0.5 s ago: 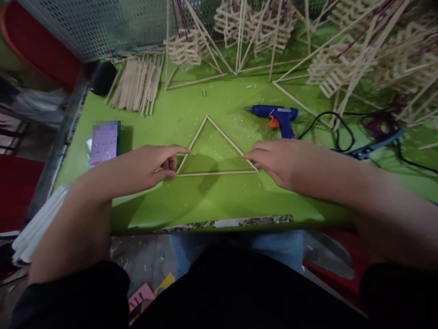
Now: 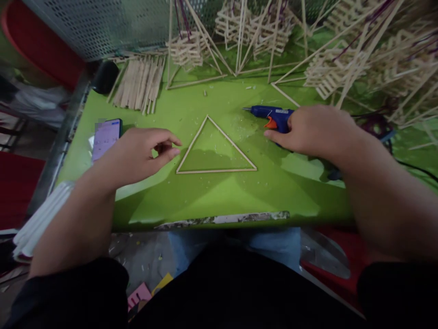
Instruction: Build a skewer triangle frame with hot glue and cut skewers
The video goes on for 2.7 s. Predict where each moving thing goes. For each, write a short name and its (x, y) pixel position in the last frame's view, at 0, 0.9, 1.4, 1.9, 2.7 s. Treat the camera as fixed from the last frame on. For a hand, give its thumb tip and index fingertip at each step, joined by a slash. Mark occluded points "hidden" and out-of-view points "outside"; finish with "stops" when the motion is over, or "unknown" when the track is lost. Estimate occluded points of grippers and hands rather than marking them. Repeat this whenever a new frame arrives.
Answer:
blue hot glue gun: (277, 116) (273, 97) (207, 170) (210, 171) (211, 171)
left hand: (178, 150)/(178, 149) (153, 118)/(159, 127) (155, 117)/(159, 128) (142, 119)/(156, 131) (144, 122)/(147, 135)
right hand: (266, 132)/(289, 132) (259, 126)/(261, 125) (191, 188)/(207, 190) (203, 194)/(215, 200) (200, 186)/(219, 202)

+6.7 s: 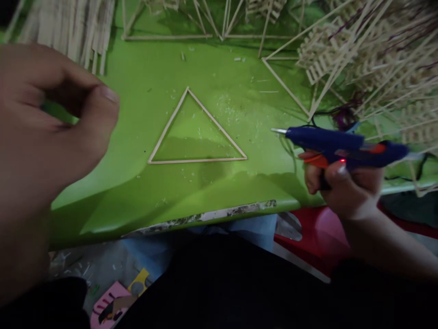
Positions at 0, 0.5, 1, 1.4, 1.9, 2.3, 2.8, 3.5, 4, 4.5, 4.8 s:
blue hot glue gun: (339, 148) (247, 1) (232, 66) (223, 60) (215, 68) (216, 68) (224, 60) (225, 70) (225, 75) stops
right hand: (327, 165)/(310, 156) outside/(231, 64) (216, 70)/(230, 104) (206, 66)/(217, 97) (197, 76)/(212, 95) (199, 71)/(212, 101) (208, 63)/(214, 95) unknown

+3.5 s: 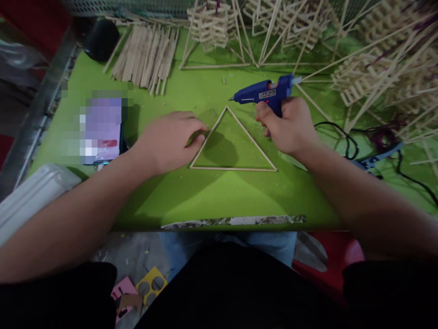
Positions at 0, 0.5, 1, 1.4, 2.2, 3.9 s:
blue hot glue gun: (266, 93) (264, 96) (265, 96) (264, 96) (265, 97) (289, 124)
left hand: (203, 136)/(206, 135) (202, 135)/(202, 135) (202, 135)/(202, 134) (203, 134)/(202, 133) (202, 134)/(201, 134) (185, 103)/(181, 108)

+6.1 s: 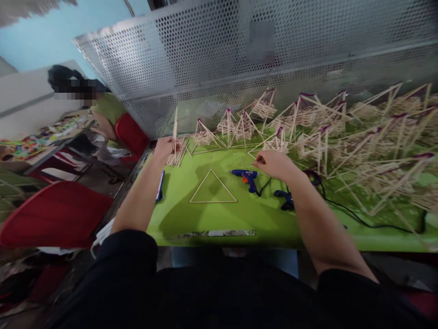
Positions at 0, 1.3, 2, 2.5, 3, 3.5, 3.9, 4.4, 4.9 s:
dark blue cutting pliers: (287, 198) (287, 198) (287, 198) (287, 198) (302, 204) (378, 270) (273, 272) (289, 288) (280, 281)
single wooden skewer: (175, 131) (227, 186) (228, 190) (235, 201) (232, 208) (222, 213) (236, 261) (212, 249) (221, 257)
pair of wooden skewers: (175, 131) (228, 185) (229, 189) (236, 202) (233, 211) stops
left hand: (182, 138)/(182, 143) (227, 196)/(229, 200) (229, 201)/(229, 205) (226, 210)/(224, 212) (227, 210)/(225, 214) (219, 222)/(221, 217) (236, 275)/(238, 272) (215, 267)/(224, 253) (213, 278)/(221, 262)
right hand: (253, 162)/(259, 164) (218, 189)/(224, 195) (221, 194)/(227, 200) (241, 198)/(243, 192) (312, 213)/(314, 209) (391, 301)/(351, 271) (260, 291)/(259, 280) (276, 294)/(268, 288) (253, 287)/(255, 280)

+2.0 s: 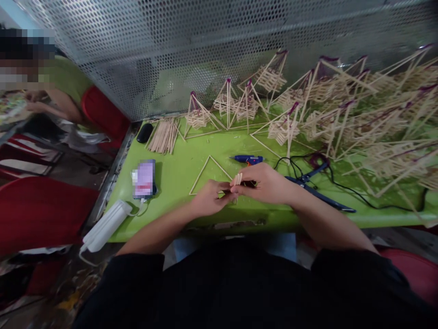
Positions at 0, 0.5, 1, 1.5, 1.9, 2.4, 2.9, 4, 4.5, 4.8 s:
dark blue cutting pliers: (307, 185) (307, 185) (311, 192) (404, 266) (290, 279) (309, 299) (299, 291) (255, 276) (247, 274) (245, 273)
single wooden skewer: (236, 182) (246, 195) (237, 198) (229, 207) (249, 256) (222, 247) (233, 255) (255, 268) (250, 272) (247, 271)
pair of wooden skewers: (237, 181) (246, 195) (238, 201) (238, 205) stops
left hand: (237, 194)/(237, 197) (234, 203)/(232, 205) (231, 201)/(228, 204) (228, 218)/(227, 210) (251, 273)/(249, 263) (228, 266)/(235, 248) (227, 279)/(232, 258) (238, 286)/(233, 273) (230, 285)/(234, 276) (228, 286)/(232, 276)
right hand: (231, 189)/(237, 195) (256, 192)/(254, 184) (321, 199)/(321, 194) (414, 289)/(364, 256) (276, 283)/(271, 269) (296, 289)/(282, 277) (270, 282)/(267, 270) (244, 271)/(245, 260) (239, 271)/(242, 266) (237, 272)/(244, 272)

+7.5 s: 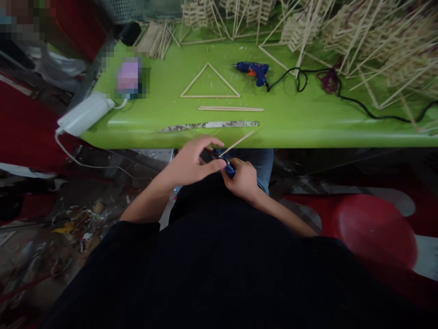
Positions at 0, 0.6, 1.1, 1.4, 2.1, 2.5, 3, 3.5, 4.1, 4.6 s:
dark blue cutting pliers: (226, 164) (227, 164) (225, 154) (223, 157) (259, 121) outside outside outside (257, 5) outside
single wooden skewer: (231, 147) (236, 142) (233, 130) (229, 134) (220, 115) (211, 19) outside hidden hidden hidden
left hand: (224, 162)/(224, 148) (226, 150)/(225, 156) (225, 139)/(224, 147) (221, 142)/(221, 150) (214, 127)/(214, 140) (206, 33)/(199, 23) outside unknown
right hand: (222, 168)/(227, 171) (224, 166)/(228, 165) (220, 158)/(231, 158) (215, 160)/(229, 160) (226, 132)/(232, 132) outside (213, 2)/(219, 13) unknown

